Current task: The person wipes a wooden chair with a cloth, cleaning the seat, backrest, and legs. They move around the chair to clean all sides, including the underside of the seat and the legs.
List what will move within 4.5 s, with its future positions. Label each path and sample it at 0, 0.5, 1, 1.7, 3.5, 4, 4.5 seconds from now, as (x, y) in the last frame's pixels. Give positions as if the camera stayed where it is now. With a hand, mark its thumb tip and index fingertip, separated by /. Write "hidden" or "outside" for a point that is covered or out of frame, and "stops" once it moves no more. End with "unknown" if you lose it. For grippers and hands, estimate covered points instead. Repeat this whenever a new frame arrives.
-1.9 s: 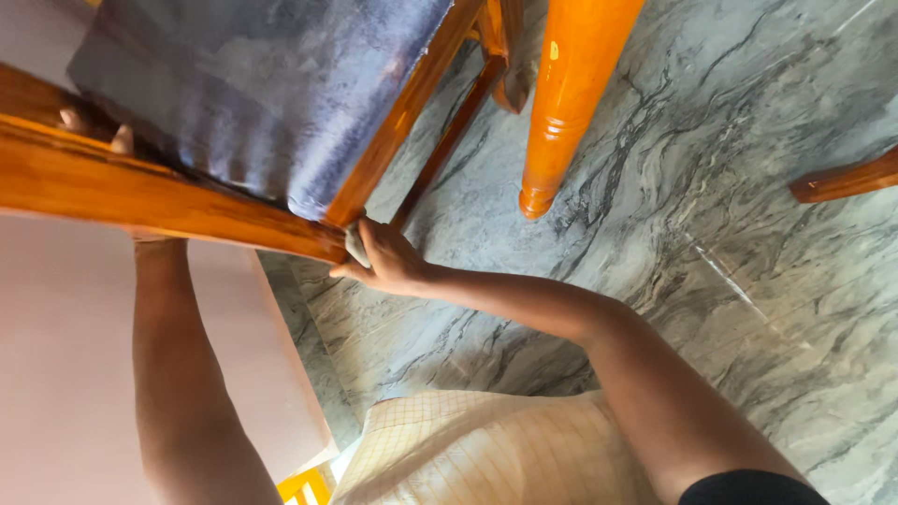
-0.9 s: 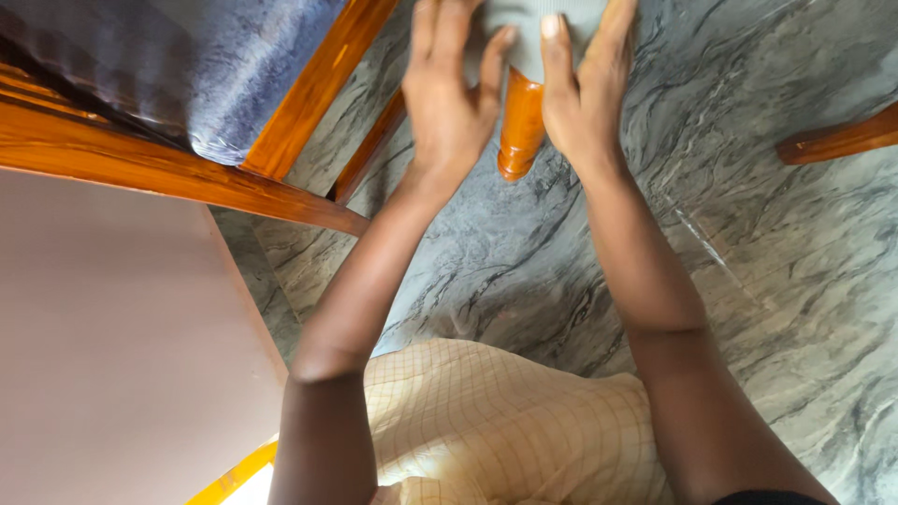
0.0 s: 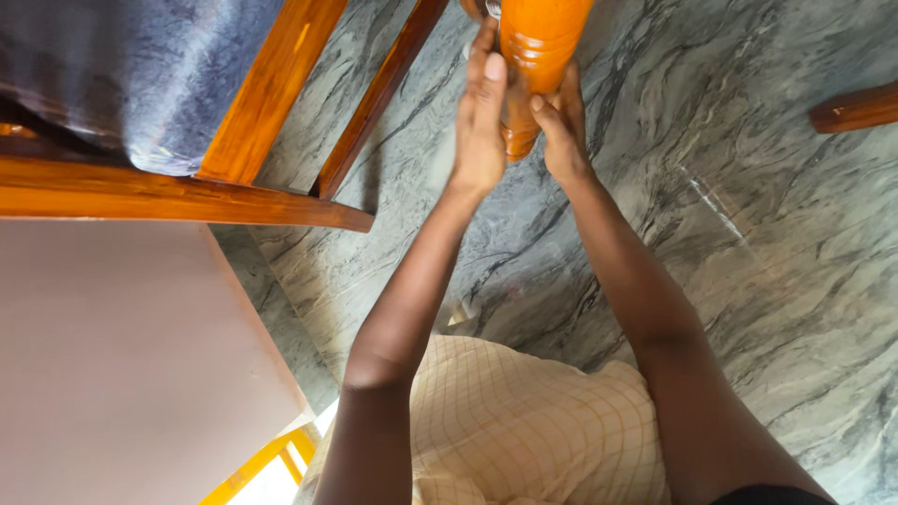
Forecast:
grey cloth: (491, 11) (515, 142) (537, 151) (542, 46) (551, 75) (523, 136) (522, 133)
left hand: (496, 70)/(492, 26) (498, 125)/(494, 98) (515, 139)/(490, 81) (542, 45)/(519, 10) (516, 50)/(530, 53) (492, 116)/(496, 93) (527, 137)/(491, 84)
right hand: (536, 97)/(546, 48) (526, 161)/(541, 146) (558, 160)/(568, 155) (573, 35)/(598, 3) (602, 48)/(598, 47) (563, 113)/(547, 95) (591, 73)/(576, 56)

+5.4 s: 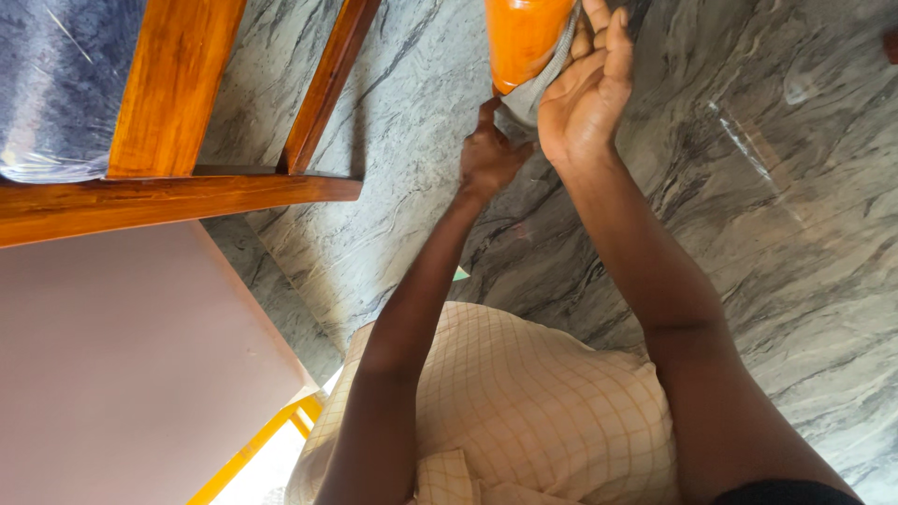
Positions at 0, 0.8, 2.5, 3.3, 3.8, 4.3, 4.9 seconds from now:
grey cloth: (536, 93) (523, 80) outside (577, 34) (534, 68) outside outside
left hand: (524, 143)/(492, 100) (477, 52)/(448, 12) outside (511, 22)/outside (495, 57)/(479, 18) outside outside
right hand: (630, 25)/outside (582, 24)/outside outside outside (607, 23)/(561, 17) unknown

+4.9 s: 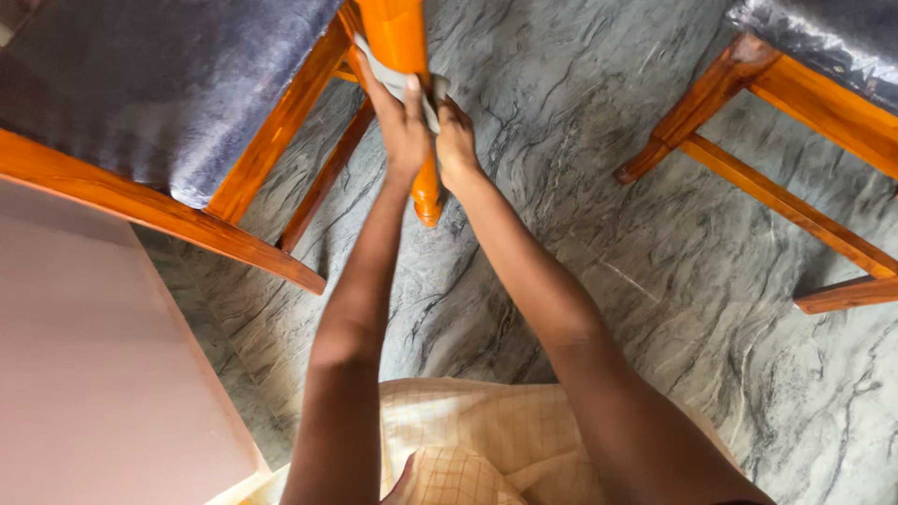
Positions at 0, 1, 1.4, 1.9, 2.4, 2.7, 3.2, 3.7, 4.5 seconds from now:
grey cloth: (404, 87) outside (894, 34) outside outside outside (817, 3) outside outside
left hand: (409, 83)/(361, 59) outside (872, 5)/outside outside outside outside (813, 21)/outside (861, 166)/outside outside
right hand: (443, 103)/(427, 94) outside outside outside outside outside (784, 60)/(830, 12) (884, 163)/outside outside

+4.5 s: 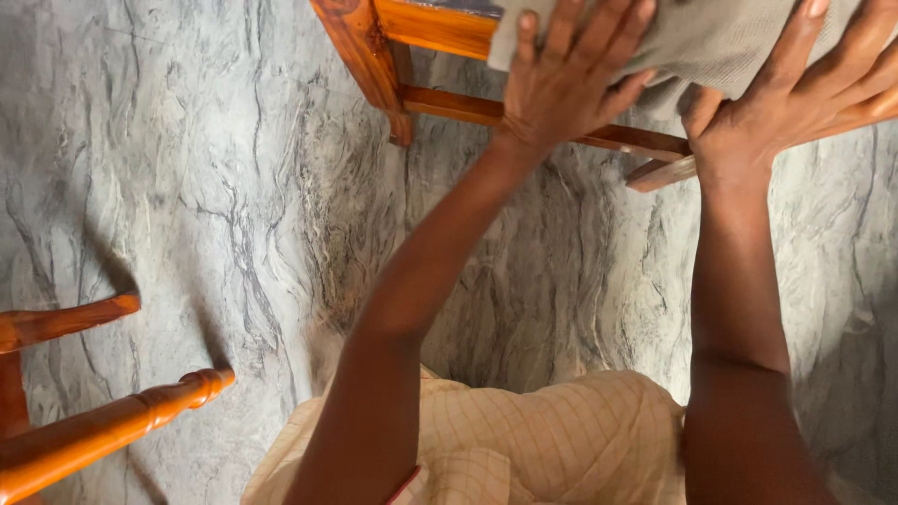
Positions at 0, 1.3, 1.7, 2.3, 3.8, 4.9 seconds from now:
grey cloth: (695, 39) (645, 84) (409, 68) (385, 75) (467, 111) (386, 104)
left hand: (642, 91)/(665, 34) (619, 128)/(651, 98) (408, 73)/(381, 28) (419, 129)/(376, 77) (446, 137)/(457, 97) (393, 106)/(379, 85)
right hand: (705, 90)/(816, 27) (651, 132)/(709, 107) (428, 86)/(440, 32) (416, 112)/(396, 85) (489, 123)/(485, 99) (399, 112)/(380, 93)

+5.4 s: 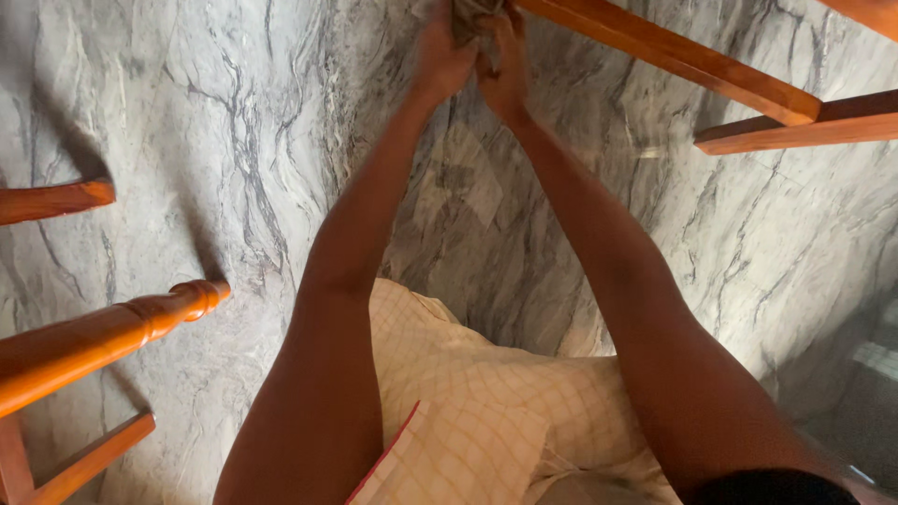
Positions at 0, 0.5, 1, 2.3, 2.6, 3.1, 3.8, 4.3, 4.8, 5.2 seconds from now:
grey cloth: (471, 21) (450, 29) (460, 19) (650, 26) (759, 119) (868, 118) (891, 125) (575, 146) outside outside
wooden chair with purple seat: (765, 77) (765, 77) (765, 77) (765, 77) (765, 77) (765, 77) outside outside outside hidden
left hand: (470, 36)/(467, 4) (468, 76)/(457, 24) (473, 57)/(452, 7) (612, 87)/(637, 38) (712, 124)/(719, 116) (806, 131)/(852, 105) (827, 34)/outside outside outside (664, 105)/outside
right hand: (485, 40)/(481, 10) (462, 66)/(457, 17) (451, 68)/(456, 38) (659, 88)/(670, 61) (789, 167)/(786, 146) (810, 132)/(885, 123) (858, 116)/(849, 102) (701, 144)/(699, 121) outside outside

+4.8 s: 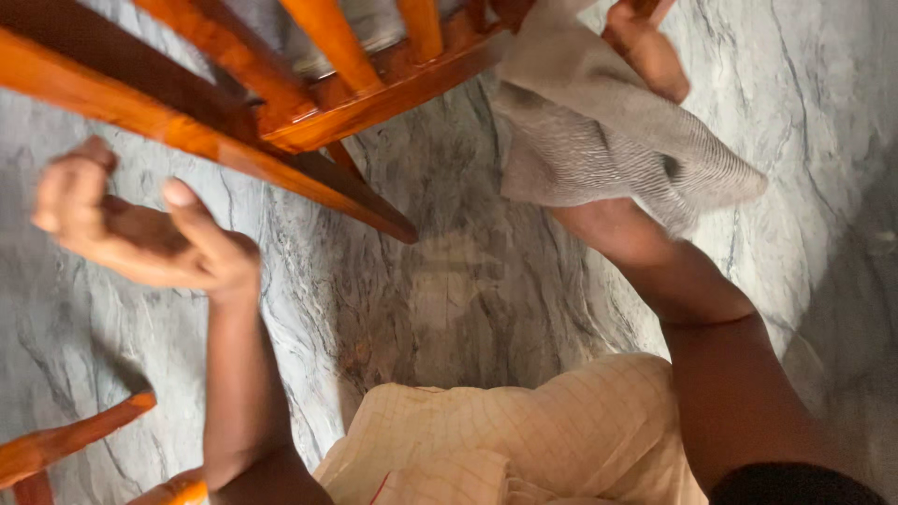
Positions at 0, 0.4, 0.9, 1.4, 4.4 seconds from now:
grey cloth: (610, 126) (236, 147) (201, 191) (221, 289) (185, 183)
wooden chair with purple seat: (351, 77) (265, 158) (265, 158) (265, 158) (402, 169)
left hand: (195, 185)/(90, 160) (281, 234)/(202, 184) (67, 216)/(56, 175) (111, 281)/(15, 284) (113, 160)/(22, 168)
right hand: (489, 120)/(507, 66) (232, 182)/(238, 123) (293, 197)/(273, 164) (397, 298)/(304, 274) unknown

